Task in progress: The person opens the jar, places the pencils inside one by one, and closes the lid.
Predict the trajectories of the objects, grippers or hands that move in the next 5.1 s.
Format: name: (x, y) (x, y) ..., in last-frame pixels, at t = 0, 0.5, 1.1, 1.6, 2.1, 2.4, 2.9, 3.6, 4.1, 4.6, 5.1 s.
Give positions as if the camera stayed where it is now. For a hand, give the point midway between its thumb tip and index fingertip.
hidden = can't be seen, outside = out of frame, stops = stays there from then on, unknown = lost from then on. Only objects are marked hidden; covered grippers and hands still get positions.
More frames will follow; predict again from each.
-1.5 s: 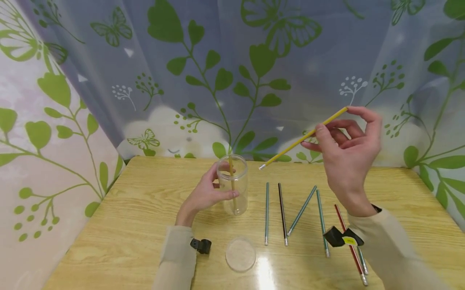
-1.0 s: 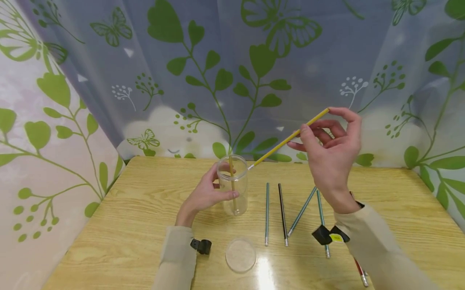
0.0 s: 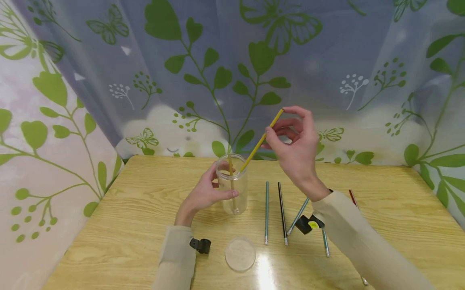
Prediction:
yellow pencil: (260, 143) (245, 157) (241, 175) (238, 184) stops
right hand: (272, 123) (251, 132) (241, 150) (237, 161) (235, 164) (236, 160) (252, 159) (275, 172) (279, 186) (278, 191) (276, 191)

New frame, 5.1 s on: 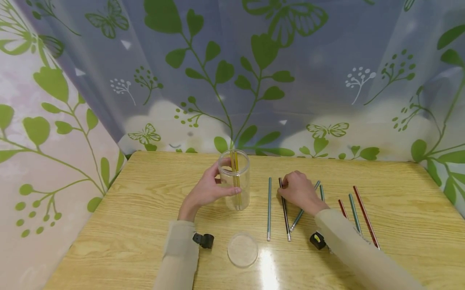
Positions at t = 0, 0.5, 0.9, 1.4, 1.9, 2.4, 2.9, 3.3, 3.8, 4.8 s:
black pencil: (284, 209) (289, 208) (291, 206) (297, 200) (300, 189) (297, 175) (291, 153) (285, 137) (275, 123) (253, 137)
right hand: (279, 187) (278, 185) (281, 181) (290, 173) (295, 164) (297, 150) (297, 130) (292, 117) (284, 105) (259, 116)

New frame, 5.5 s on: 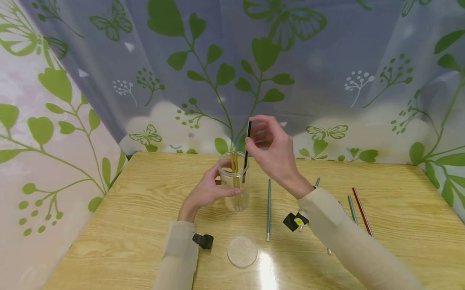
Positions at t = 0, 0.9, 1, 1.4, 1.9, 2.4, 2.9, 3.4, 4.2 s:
black pencil: (246, 153) (243, 180) stops
right hand: (248, 131) (241, 156) (240, 158) (239, 162) (238, 161) (246, 155) (261, 165) (269, 177) (269, 186)

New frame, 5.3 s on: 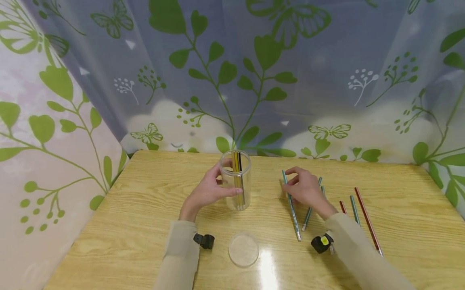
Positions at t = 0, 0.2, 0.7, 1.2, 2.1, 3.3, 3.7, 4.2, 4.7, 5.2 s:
teal pencil: (291, 205) (292, 201) (294, 184) (294, 172) (293, 144) (271, 130) (264, 132) (251, 145) (245, 165) (243, 180)
right hand: (282, 177) (286, 173) (296, 159) (299, 146) (304, 121) (286, 111) (273, 112) (254, 123) (244, 143) (240, 157)

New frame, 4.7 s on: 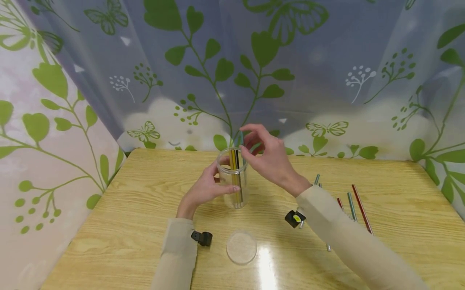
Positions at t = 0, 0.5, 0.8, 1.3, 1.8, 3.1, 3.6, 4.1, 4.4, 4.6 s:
teal pencil: (243, 163) (241, 178) stops
right hand: (241, 141) (238, 155) (237, 158) (238, 154) (263, 153) (329, 181) (344, 194) (352, 198) (354, 194) (358, 189)

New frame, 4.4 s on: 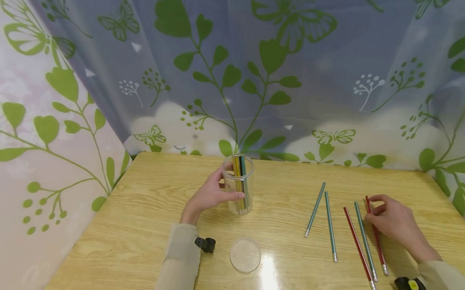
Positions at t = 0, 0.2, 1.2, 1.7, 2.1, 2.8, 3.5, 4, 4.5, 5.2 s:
red pencil: (376, 234) (378, 229) (370, 199) (362, 174) (345, 159) (314, 140) (269, 140) (253, 154) (249, 176) (245, 182)
right hand: (362, 203) (365, 198) (373, 171) (374, 157) (366, 141) (337, 123) (279, 126) (256, 139) (243, 154) (240, 162)

